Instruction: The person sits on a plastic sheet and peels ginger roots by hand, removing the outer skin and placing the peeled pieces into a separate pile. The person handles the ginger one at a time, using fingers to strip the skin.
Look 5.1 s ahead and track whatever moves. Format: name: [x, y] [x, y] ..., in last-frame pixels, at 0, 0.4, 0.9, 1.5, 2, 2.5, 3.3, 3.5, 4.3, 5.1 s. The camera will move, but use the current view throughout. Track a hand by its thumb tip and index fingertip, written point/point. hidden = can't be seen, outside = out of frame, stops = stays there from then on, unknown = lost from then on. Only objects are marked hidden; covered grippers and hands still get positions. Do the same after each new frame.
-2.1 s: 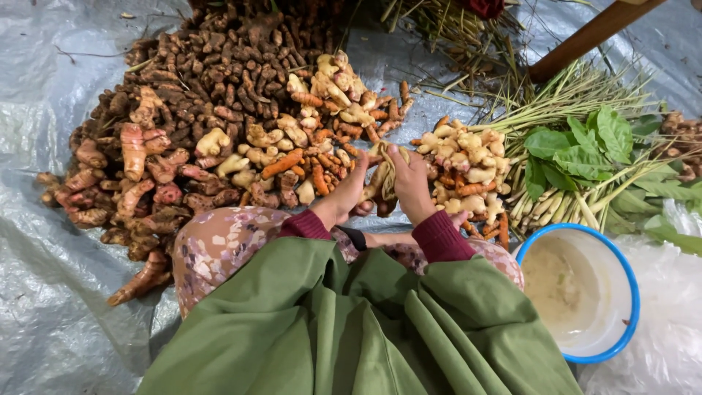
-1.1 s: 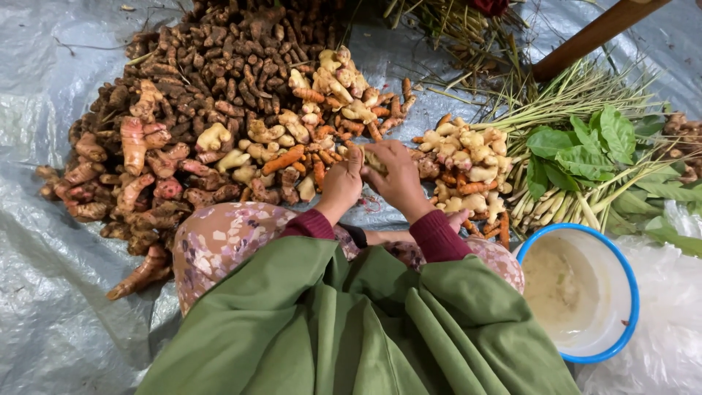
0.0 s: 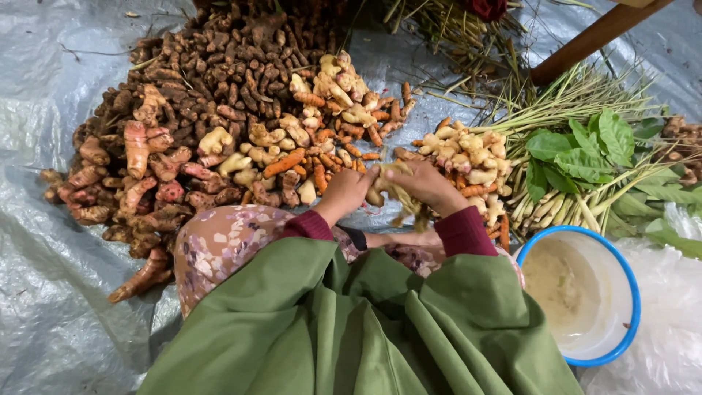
yellowish-tan wiping rag: [403, 187] [504, 145] [489, 158] [507, 148] [462, 152] [377, 152] [399, 149] [401, 156] [407, 156] [382, 152]
pale ginger root: [378, 187] [497, 126] hidden hidden hidden hidden hidden hidden hidden hidden
knobby pale ginger root: hidden hidden hidden [343, 94] [348, 121] [364, 162] [382, 147] [386, 148] [388, 152] [370, 162]
left hand: [379, 169]/[365, 199] [368, 161]/[374, 160] [371, 168]/[371, 166] [345, 117]/[344, 93] [350, 107]/[340, 115] [376, 163]/[373, 151] [382, 162]/[374, 147] [379, 161]/[374, 147] [363, 148]/[376, 138] [363, 147]/[378, 177]
right hand: [381, 175]/[391, 187] [497, 135]/[507, 137] [481, 158]/[496, 151] [527, 128]/[522, 131] [489, 126]/[473, 131] [379, 148]/[379, 135] [404, 140]/[401, 145] [418, 129]/[405, 141] [422, 136]/[410, 135] [368, 162]/[378, 144]

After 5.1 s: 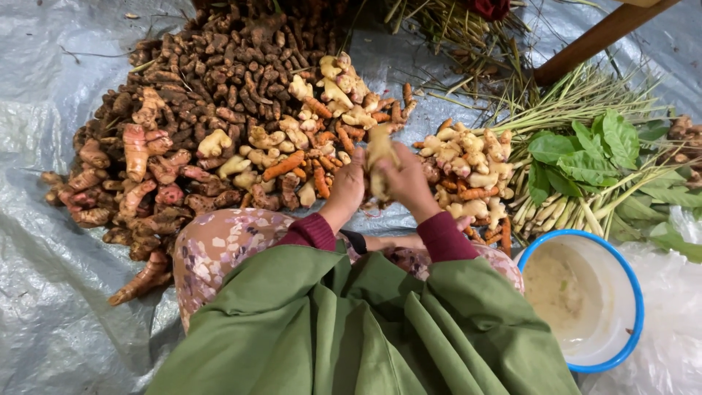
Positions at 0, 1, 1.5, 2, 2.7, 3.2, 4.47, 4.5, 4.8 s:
yellowish-tan wiping rag: [381, 157] [391, 163] [384, 162] [406, 155] [397, 167] [385, 171] [475, 165] [483, 164] [493, 178]
knobby pale ginger root: [369, 167] [380, 171] [370, 165] [377, 151] [385, 169] [371, 166] [451, 139] [468, 137] hidden
left hand: [361, 152]/[376, 181] [383, 166]/[376, 191] [362, 150]/[364, 151] [378, 163]/[371, 142] [387, 173]/[395, 164] [367, 165]/[373, 138] [377, 168]/[377, 153] [380, 174]/[381, 159] [366, 203]/[366, 194]
right hand: [366, 167]/[377, 148] [397, 143]/[393, 155] [368, 164]/[379, 151] [415, 134]/[410, 133] [402, 138]/[403, 156] [377, 154]/[376, 157] [454, 154]/[473, 142] [473, 150]/[492, 143] [497, 161]/[514, 162]

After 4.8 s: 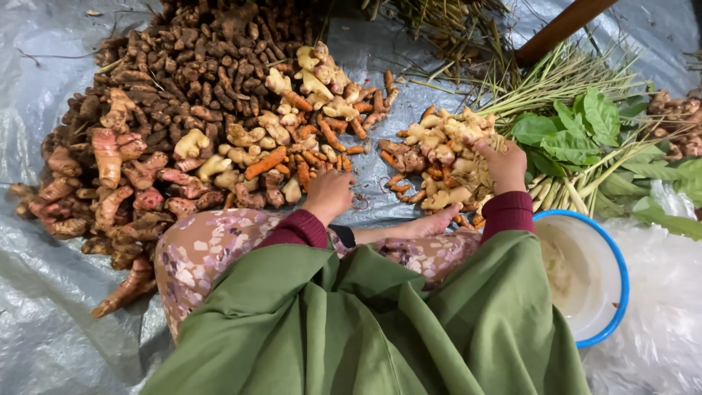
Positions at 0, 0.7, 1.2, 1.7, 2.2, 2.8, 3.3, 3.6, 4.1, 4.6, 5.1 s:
yellowish-tan wiping rag: [478, 162] [488, 125] [490, 127] [482, 127] [350, 167] [360, 173] [384, 160] [377, 158] [394, 154] [387, 158] [368, 168]
pale yellow ginger root: [340, 109] [340, 109] [327, 104] [313, 99] [342, 159] [349, 165] [355, 170] [355, 175] [349, 149] [356, 153] [358, 153]
left hand: [352, 195]/[352, 185] [346, 166]/[346, 148] [346, 131]/[366, 123] [330, 113]/[318, 102] [338, 154]/[346, 159] [339, 150]/[346, 162] [339, 148]/[346, 140] [350, 150]/[362, 158] [355, 158]/[361, 180] [369, 157]/[368, 158] [353, 156]/[362, 162]
right hand: [480, 145]/[497, 145] [470, 127]/[495, 114] [480, 114]/[497, 104] [495, 106]/[496, 102] [345, 167]/[347, 151] [355, 156]/[347, 139] [388, 137]/[379, 131] [362, 157]/[367, 144] [419, 123]/[399, 121] [391, 131]/[384, 135] [362, 161]/[358, 134]

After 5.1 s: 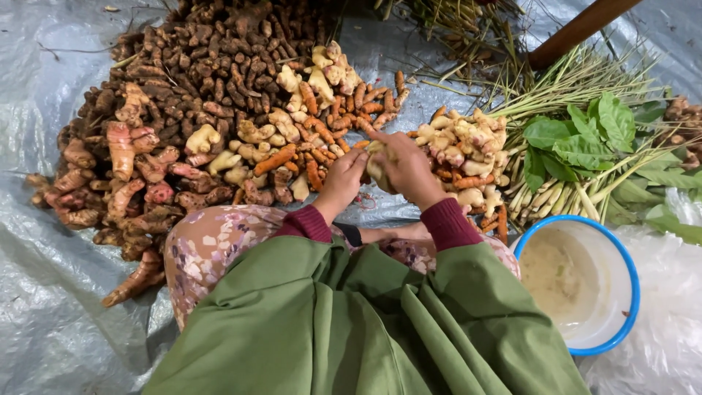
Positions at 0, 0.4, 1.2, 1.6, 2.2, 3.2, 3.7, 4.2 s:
yellowish-tan wiping rag: [380, 167] [410, 151] [391, 155] [404, 171] [389, 154] [392, 182] [386, 170] [403, 141]
pale yellow ginger root: [371, 151] [384, 154] [376, 160] [389, 160] [366, 160] [377, 167] [373, 152] [380, 165]
left hand: [365, 155]/[373, 161] [371, 151]/[375, 154] [379, 166]/[378, 147] [387, 166]/[389, 150] [359, 142]/[384, 154] [370, 149]/[383, 157] [358, 150]/[347, 117] [383, 165]/[356, 122]
right hand: [373, 160]/[371, 133] [419, 128]/[407, 133] [377, 151]/[383, 134] [407, 136]/[397, 131] [399, 138]/[386, 117] [391, 142]/[385, 144] [380, 151]/[380, 140] [392, 135]/[397, 130]

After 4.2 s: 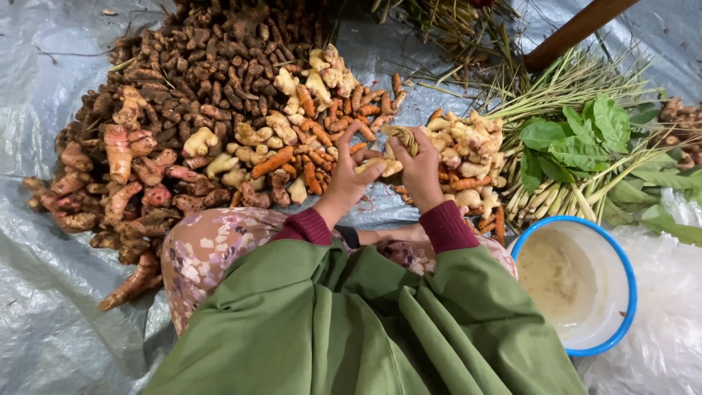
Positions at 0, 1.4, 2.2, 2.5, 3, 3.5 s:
yellowish-tan wiping rag: [401, 143] [391, 167] [383, 160] [402, 150] [376, 157] [377, 147]
pale yellow ginger root: [378, 167] [371, 160] [358, 152] [365, 158] [357, 161] [352, 156]
left hand: [382, 167]/[355, 124] [379, 173]/[377, 147] [374, 164]/[358, 140] [386, 168]/[369, 129] [359, 147]/[360, 158] [335, 139]/[347, 159]
right hand: [390, 137]/[395, 132] [387, 157]/[379, 146] [385, 158]/[377, 139] [401, 143]/[399, 129] [376, 155]/[374, 149] [378, 152]/[378, 130]

